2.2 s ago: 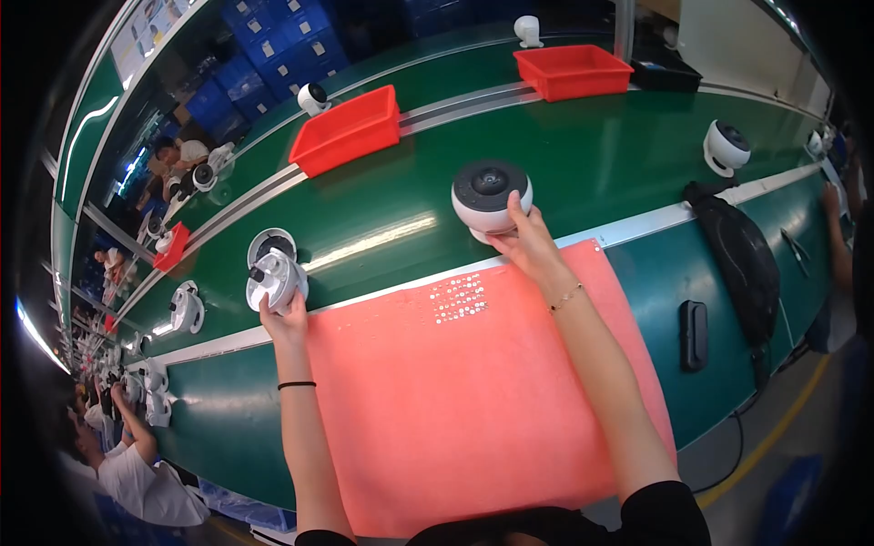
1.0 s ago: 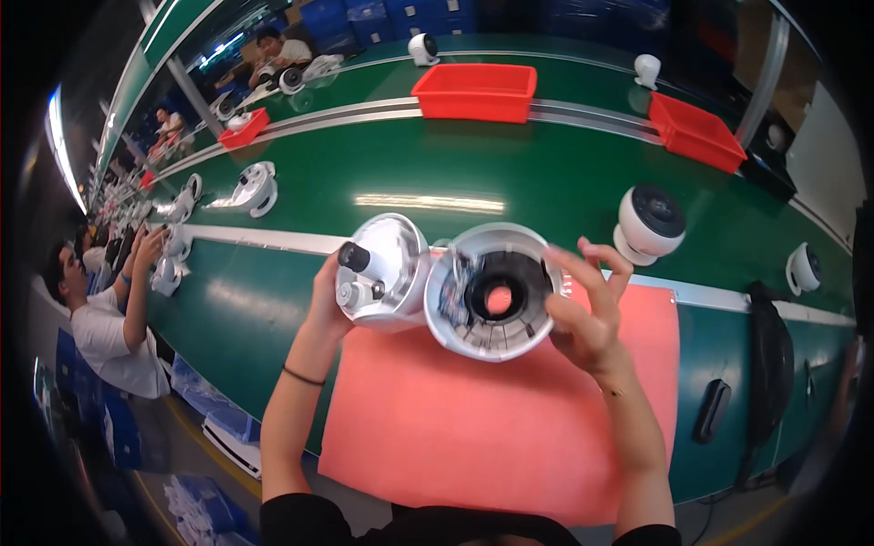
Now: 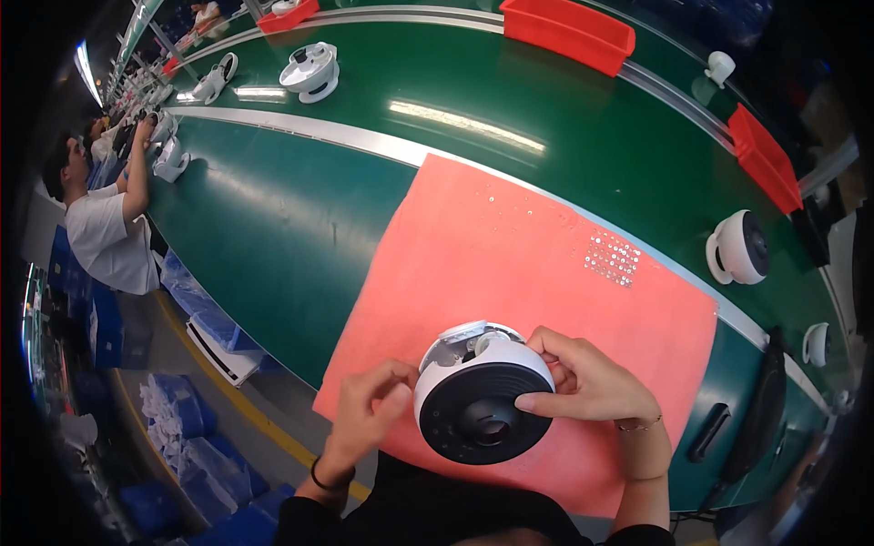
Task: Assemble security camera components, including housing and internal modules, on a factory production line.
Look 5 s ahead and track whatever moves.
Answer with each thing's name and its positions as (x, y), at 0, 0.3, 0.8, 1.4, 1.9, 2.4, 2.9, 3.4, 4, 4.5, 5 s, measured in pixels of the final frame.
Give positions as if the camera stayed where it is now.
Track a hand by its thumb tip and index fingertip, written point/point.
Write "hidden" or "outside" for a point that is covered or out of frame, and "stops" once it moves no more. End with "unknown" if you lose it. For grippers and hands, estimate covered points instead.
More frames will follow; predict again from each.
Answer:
white dome camera with black face: (482, 396) (477, 392) (483, 387) (483, 388) (484, 387) (492, 389) (600, 330) (701, 256) (698, 230) (739, 228) (753, 254)
white dome camera with black face: (310, 72) (310, 72) (310, 72) (310, 72) (310, 72) (310, 72) (310, 72) (310, 72) (310, 72) (310, 72) (456, 90)
left hand: (412, 390)/(411, 382) (444, 430)/(421, 398) (442, 415)/(398, 396) (441, 413)/(394, 395) (441, 410)/(398, 394) (460, 412)/(458, 355) (507, 363)/(507, 253) (528, 187)/(549, 178) (530, 176)/(573, 169) (615, 189)/(613, 183) (438, 107)/(443, 113)
right hand: (519, 405)/(521, 372) (515, 397)/(525, 372) (522, 347)/(542, 355) (492, 430)/(491, 376) (502, 415)/(478, 387) (507, 386)/(499, 328) (548, 356)/(605, 252) (577, 283)/(648, 215) (588, 263)/(674, 216) (698, 217)/(672, 211) (736, 253)/(743, 260)

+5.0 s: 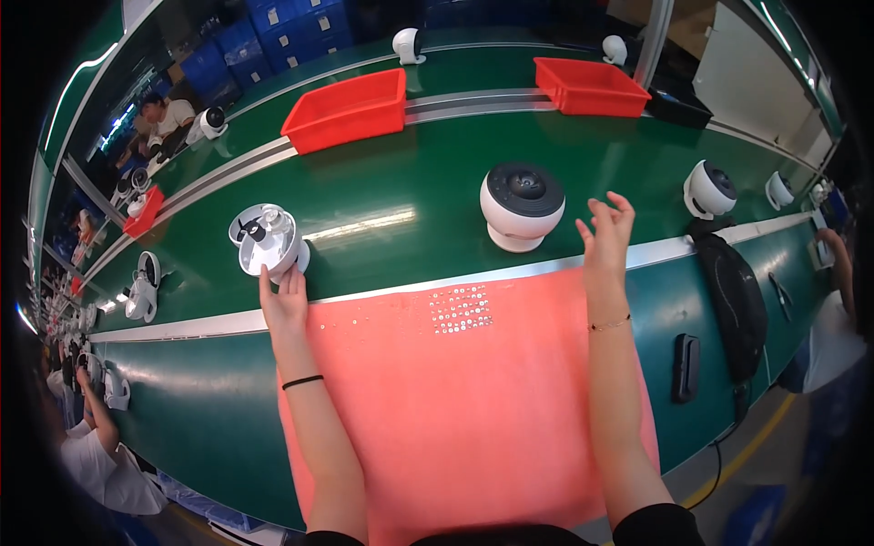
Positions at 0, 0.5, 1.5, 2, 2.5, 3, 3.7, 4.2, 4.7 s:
white dome camera with black face: (268, 242) (305, 242) (384, 432) (435, 455) (460, 459) (454, 468) (462, 458) stops
left hand: (261, 266)/(275, 263) (259, 262)/(279, 260) (364, 401)/(380, 385) (389, 421)/(350, 379) (405, 487)/(387, 412) (443, 531)/(438, 504) (434, 509)/(400, 499) (429, 507)/(387, 509) (430, 505)/(384, 507)
right hand: (587, 200)/(605, 196) (553, 214)/(567, 177) (492, 429)/(478, 421) (510, 505)/(488, 451) (510, 517)/(467, 464) (466, 492)/(439, 441) (442, 464)/(437, 419) (441, 453)/(461, 418) (448, 457)/(464, 409)

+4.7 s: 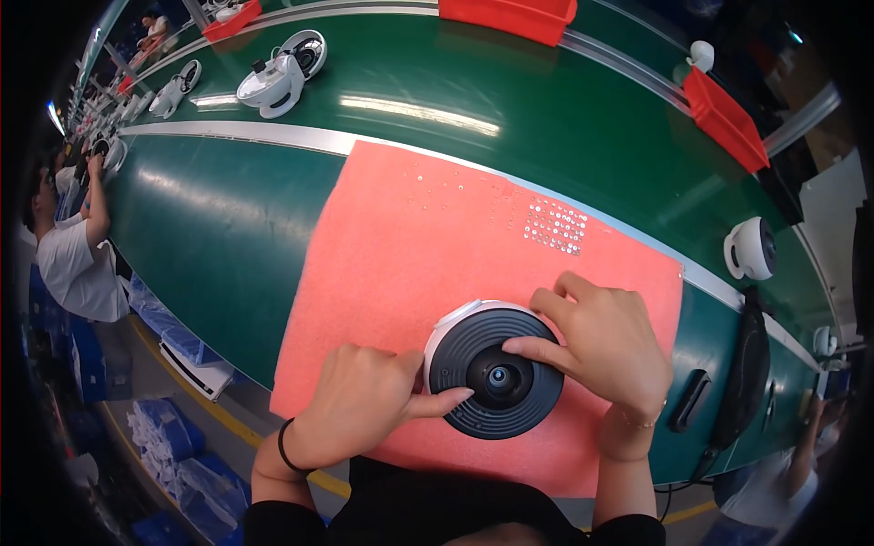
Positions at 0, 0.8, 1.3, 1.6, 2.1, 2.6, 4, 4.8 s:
white dome camera with black face: (493, 370) (488, 367) (473, 334) (426, 260) (521, 71) (595, 107) (701, 130) (701, 130)
white dome camera with black face: (276, 81) (276, 81) (276, 81) (276, 81) (276, 81) (276, 81) (366, 86) (253, 298)
left hand: (462, 402)/(404, 386) (441, 387)/(408, 364) (463, 393)/(433, 253) (398, 310)/(408, 177) (320, 107)/(407, 80) (452, 99)/(469, 110) (300, 59)/(351, 63) (217, 210)/(245, 199)
right hand: (517, 354)/(550, 313) (501, 399)/(504, 297) (478, 372)/(510, 254) (463, 328)/(525, 183) (433, 262)/(558, 128) (574, 150)/(563, 149) (563, 200)/(548, 189) (436, 416)/(422, 322)

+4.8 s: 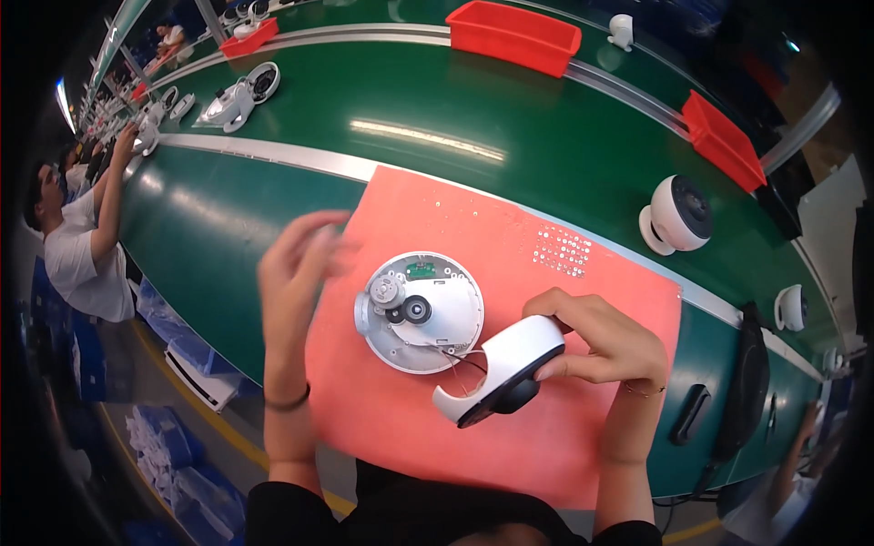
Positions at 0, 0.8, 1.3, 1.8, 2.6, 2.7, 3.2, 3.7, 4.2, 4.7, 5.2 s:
white dome camera with black face: (429, 318) (422, 320) (428, 315) (395, 312) (455, 403) (455, 403) (456, 405) (460, 411) (458, 402) stops
left hand: (342, 242)/(355, 231) (458, 437)/(444, 399) (382, 383)/(334, 333) (376, 339)/(362, 300) (401, 396)/(416, 339) (379, 402)/(381, 353) (430, 483)/(410, 444) (414, 453)/(377, 426) (407, 424)/(373, 407) (405, 419)/(367, 403) (416, 421)/(375, 406)
right hand: (538, 387)/(525, 328) (540, 416)/(526, 357) (551, 414)/(536, 364) (536, 456)/(527, 417) (489, 437)/(480, 385) (492, 447)/(489, 395) (489, 470)/(489, 390) (497, 445)/(505, 380) (500, 366)/(511, 366) (488, 363)/(516, 365) (486, 379)/(515, 360)

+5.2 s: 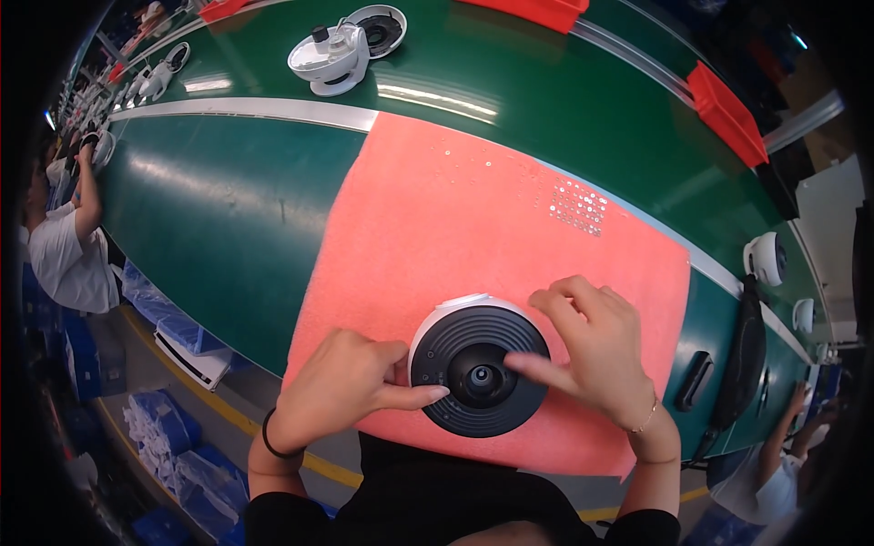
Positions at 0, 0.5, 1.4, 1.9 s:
white dome camera with black face: (479, 366) (470, 364) (503, 286) (484, 152)
left hand: (438, 396)/(390, 381) (427, 395)/(387, 380) (461, 348)/(451, 224) (390, 124)/(439, 106)
right hand: (516, 348)/(545, 326) (486, 421)/(462, 373) (511, 334)/(553, 214) (487, 224)/(562, 132)

